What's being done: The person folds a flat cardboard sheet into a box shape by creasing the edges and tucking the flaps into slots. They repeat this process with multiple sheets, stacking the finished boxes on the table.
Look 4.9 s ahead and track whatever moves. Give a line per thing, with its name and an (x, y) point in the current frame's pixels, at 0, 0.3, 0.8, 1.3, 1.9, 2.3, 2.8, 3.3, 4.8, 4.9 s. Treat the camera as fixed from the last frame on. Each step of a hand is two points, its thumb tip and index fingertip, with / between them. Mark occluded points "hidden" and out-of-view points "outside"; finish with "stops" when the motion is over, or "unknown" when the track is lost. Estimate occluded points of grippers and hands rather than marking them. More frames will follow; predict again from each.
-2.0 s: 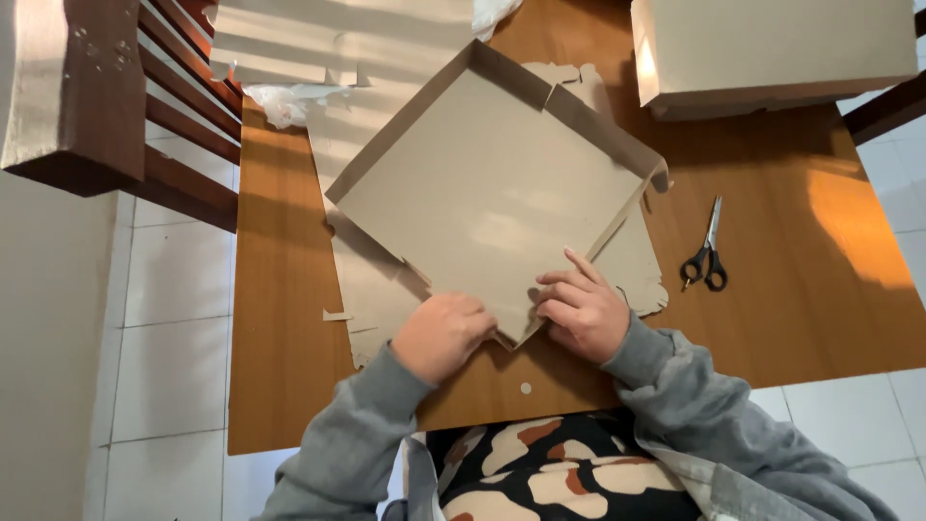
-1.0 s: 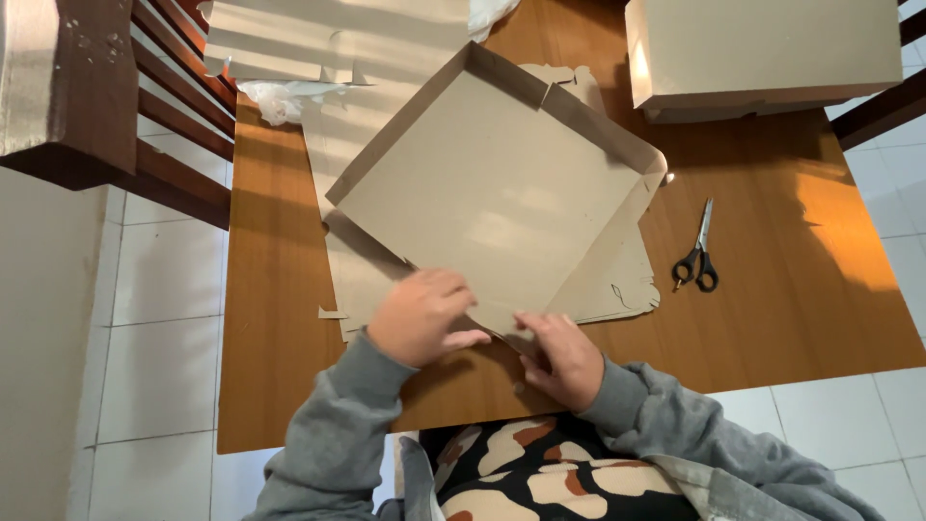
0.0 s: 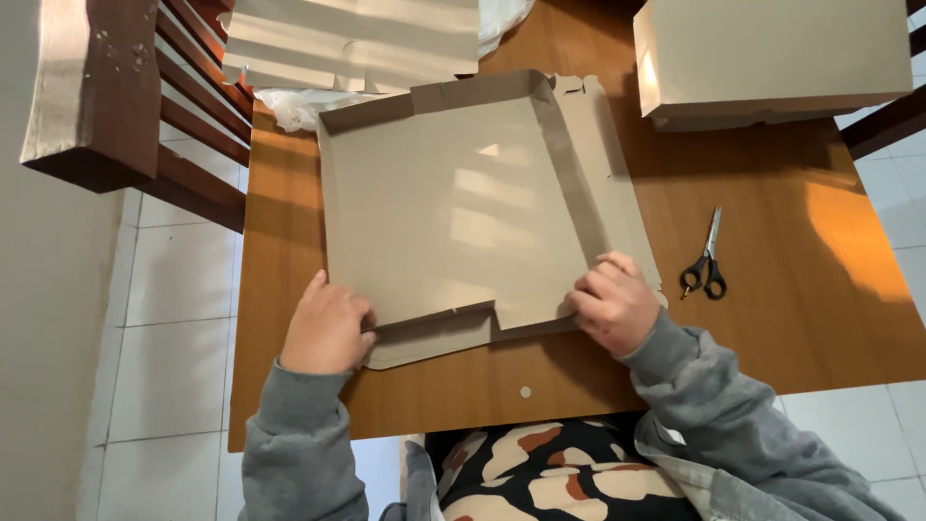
brown cardboard box blank: (451, 210) (445, 217) (464, 186) (459, 177) (456, 175) (455, 176) (472, 182) (482, 206) (502, 243) (501, 247)
left hand: (371, 342)/(363, 324) (451, 361)/(448, 366) (497, 318)/(494, 313) (501, 304)/(493, 304) (504, 300)/(490, 303) (506, 299)/(494, 303) (408, 292)/(401, 295) (501, 372)/(497, 322) (422, 332)/(434, 305) (414, 351)/(415, 312)
right hand: (570, 306)/(573, 301) (595, 231)/(595, 229) (546, 304)/(538, 293) (511, 313)/(522, 307) (511, 316)/(517, 314) (509, 310)/(517, 313) (606, 304)/(609, 295) (557, 291)/(553, 285) (574, 349)/(561, 337) (595, 370)/(577, 352)

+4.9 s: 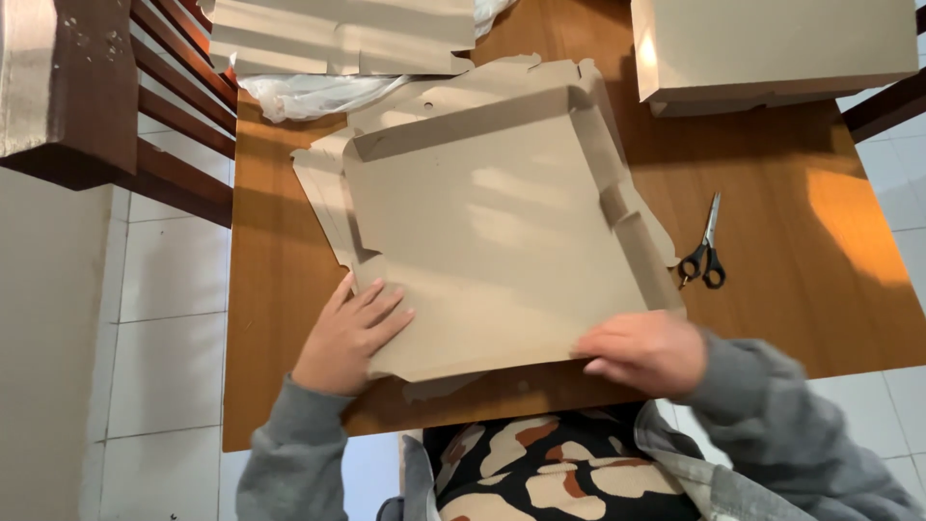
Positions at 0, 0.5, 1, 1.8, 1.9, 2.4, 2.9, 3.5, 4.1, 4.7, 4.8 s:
brown cardboard box blank: (495, 243) (483, 245) (484, 215) (484, 194) (485, 191) (480, 195) (485, 195) (489, 198) stops
left hand: (408, 351)/(408, 311) (377, 358)/(383, 320) (363, 303)/(370, 280) (388, 245)/(371, 220) (382, 234)/(346, 223) (398, 240)/(355, 245) (400, 244)/(342, 231) (415, 246)/(404, 210) (449, 251)/(427, 209) (455, 259)/(424, 212) (457, 258)/(424, 212)
right hand: (592, 366)/(574, 348) (643, 255)/(601, 247) (625, 253)/(627, 245) (592, 196)/(616, 218) (594, 195)/(620, 216) (590, 197)/(612, 209) (595, 202)/(618, 207) (595, 204)/(615, 204) stops

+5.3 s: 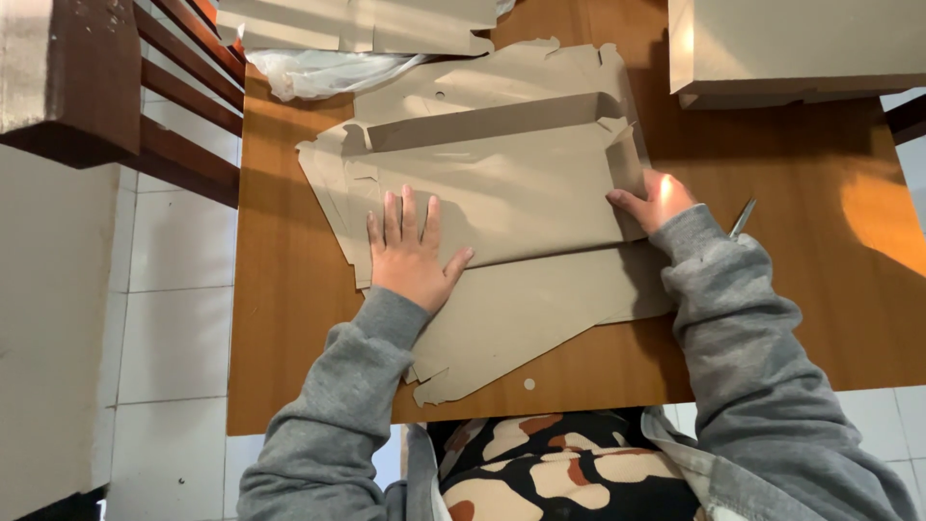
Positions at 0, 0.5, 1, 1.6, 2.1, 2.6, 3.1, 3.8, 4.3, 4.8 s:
brown cardboard box blank: (495, 191) (500, 190) (495, 193) (488, 196) (482, 198) (473, 216) (564, 56) (459, 81) (493, 214) (496, 224)
left hand: (474, 255)/(433, 199) (480, 262)/(435, 200) (468, 258)/(432, 204) (390, 272)/(386, 230) (396, 267)/(375, 229) (450, 293)/(466, 225) (440, 174)/(437, 188) (381, 153)/(395, 154) (337, 275)/(355, 241) (354, 323)/(379, 291)
right hand: (599, 198)/(622, 197) (518, 252)/(518, 218) (527, 315)/(548, 241) (590, 302)/(622, 235) (601, 255)/(637, 199) (623, 241)/(626, 230) (592, 217)/(602, 169) (582, 161)/(623, 136) (570, 314)/(566, 303) (684, 356)/(648, 267)

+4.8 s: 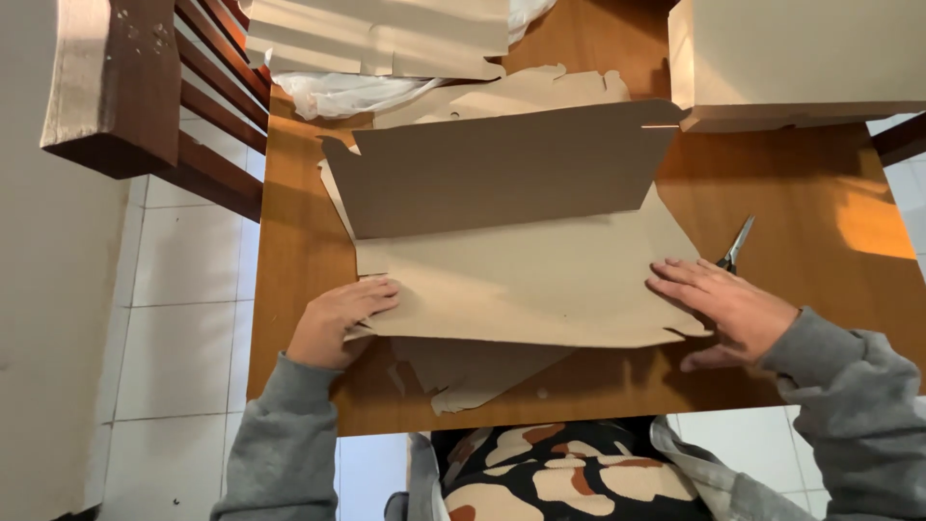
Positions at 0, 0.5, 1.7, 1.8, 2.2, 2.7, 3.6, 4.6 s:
brown cardboard box blank: (506, 239) (497, 192) (493, 191) (493, 189) (501, 182) (496, 188) (490, 187) (525, 199)
left hand: (369, 333)/(394, 303) (398, 229)/(355, 209) (450, 248)/(408, 200) (453, 251)/(409, 200) (461, 260)/(409, 196) (453, 259)/(405, 200) (373, 257)/(364, 223) (384, 227)/(348, 197)
right hand: (690, 367)/(653, 280) (616, 198)/(625, 203) (596, 201)/(621, 203) (599, 199)/(626, 200) (464, 308)/(467, 237) (522, 309)/(542, 235) (593, 274)/(627, 221) (587, 329)/(572, 322)

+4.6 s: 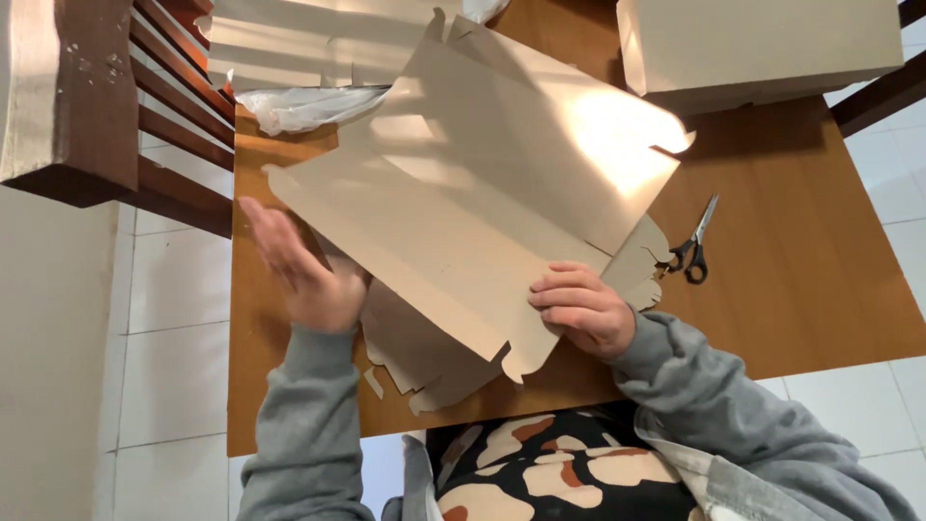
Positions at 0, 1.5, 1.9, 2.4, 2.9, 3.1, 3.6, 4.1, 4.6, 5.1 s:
brown cardboard box blank: (485, 195) (419, 196) (435, 191) (449, 188) (446, 182) (458, 188) (451, 177) (445, 178) (436, 178) (457, 172)
left hand: (348, 235)/(304, 207) (490, 305)/(486, 301) (377, 338)/(377, 291) (480, 372)/(490, 319) (479, 356)/(494, 303) (493, 350)/(497, 308) (515, 306)/(499, 307) (509, 309)/(513, 302) (510, 304)/(499, 300) (434, 307)/(429, 305)
right hand: (555, 322)/(541, 315) (533, 296)/(542, 292) (581, 281)/(571, 273) (522, 317)/(520, 316) (520, 342)/(522, 339) (545, 343)/(537, 338) (559, 318)/(565, 310) (560, 308)/(566, 307) (526, 299)/(539, 298) (592, 252)/(584, 246)

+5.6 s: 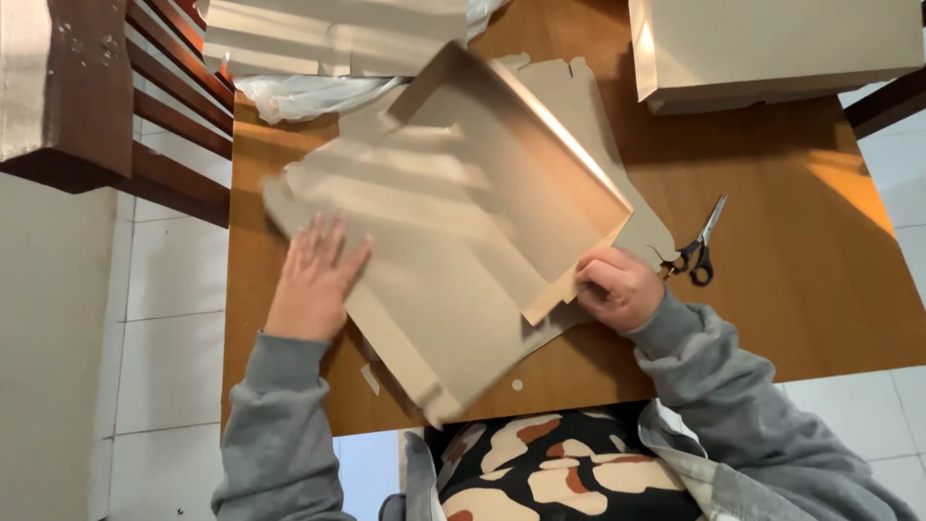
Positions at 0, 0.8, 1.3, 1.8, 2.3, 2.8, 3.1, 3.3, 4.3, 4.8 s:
brown cardboard box blank: (449, 224) (421, 167) (423, 159) (421, 156) (416, 152) (450, 167) (458, 180) (432, 205) (413, 184) (405, 185)
left hand: (338, 288)/(369, 245) (481, 292)/(470, 289) (493, 279)/(488, 276) (493, 274)/(486, 273) (493, 274)/(485, 272) (423, 302)/(417, 299) (499, 334)/(487, 308) (467, 386)/(476, 304) (491, 286)/(482, 293) (500, 292)/(491, 295)
right hand: (572, 283)/(575, 278) (548, 307)/(546, 298) (532, 282)/(535, 274) (538, 281)/(538, 274) (518, 276)/(517, 269) (589, 252)/(582, 237) (519, 318)/(513, 302) (539, 313)/(541, 292) (551, 305)/(552, 304) (521, 295)/(527, 291)

